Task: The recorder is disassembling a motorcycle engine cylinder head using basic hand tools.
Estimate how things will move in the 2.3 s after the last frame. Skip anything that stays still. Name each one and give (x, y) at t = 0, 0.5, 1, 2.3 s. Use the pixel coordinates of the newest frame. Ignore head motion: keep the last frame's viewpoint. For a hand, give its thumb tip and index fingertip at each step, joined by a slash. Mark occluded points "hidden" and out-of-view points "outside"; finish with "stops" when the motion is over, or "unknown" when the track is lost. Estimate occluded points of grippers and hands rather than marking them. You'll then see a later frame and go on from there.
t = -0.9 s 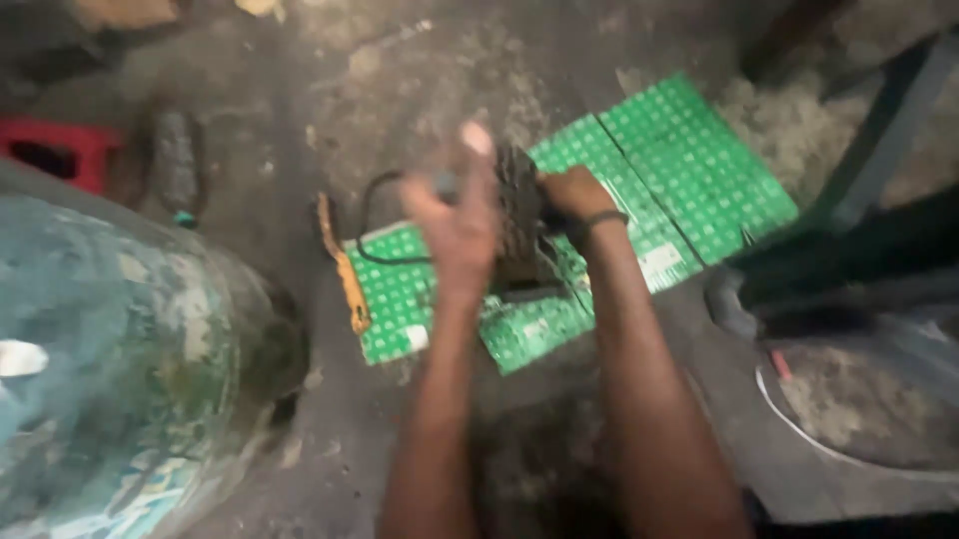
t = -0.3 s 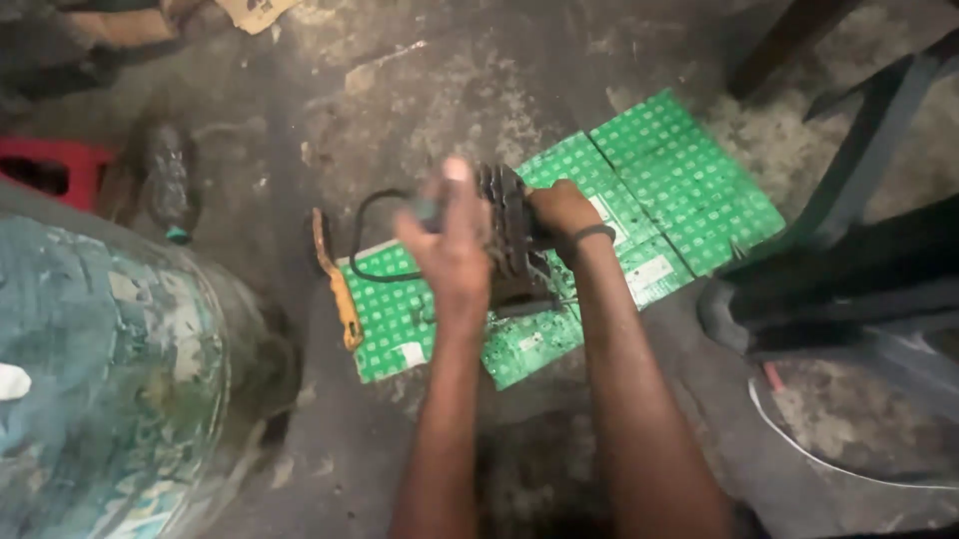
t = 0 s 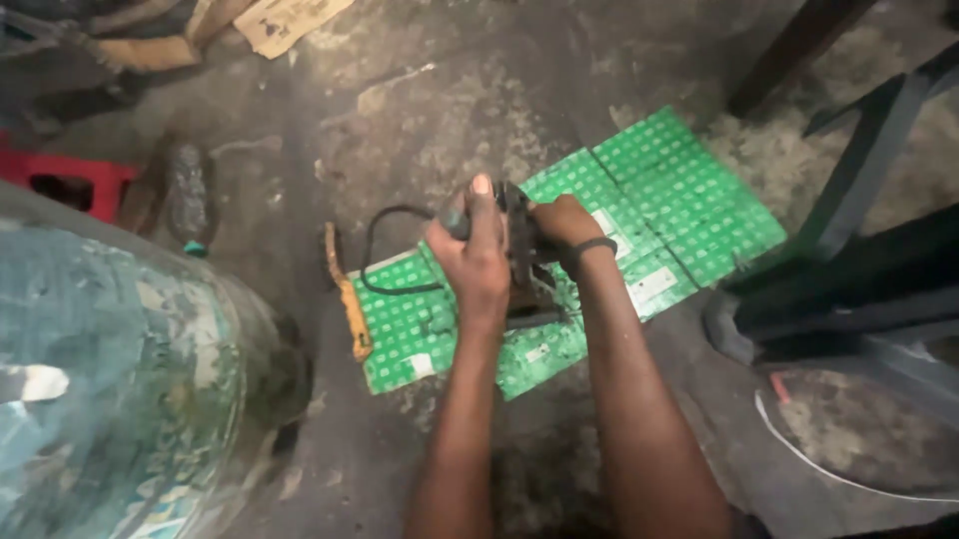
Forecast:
dark finned engine cylinder head: (517, 247) (521, 238) (534, 227) (544, 225)
dark grey cylindrical metal tool: (457, 222) (466, 205) (508, 197) (486, 272)
left hand: (481, 177)/(487, 207) (483, 168)/(489, 191) (526, 165)/(527, 188) (469, 278)/(448, 246)
right hand: (527, 202)/(536, 225) (527, 200)/(528, 220) (554, 203)/(548, 217) (537, 208)/(587, 185)

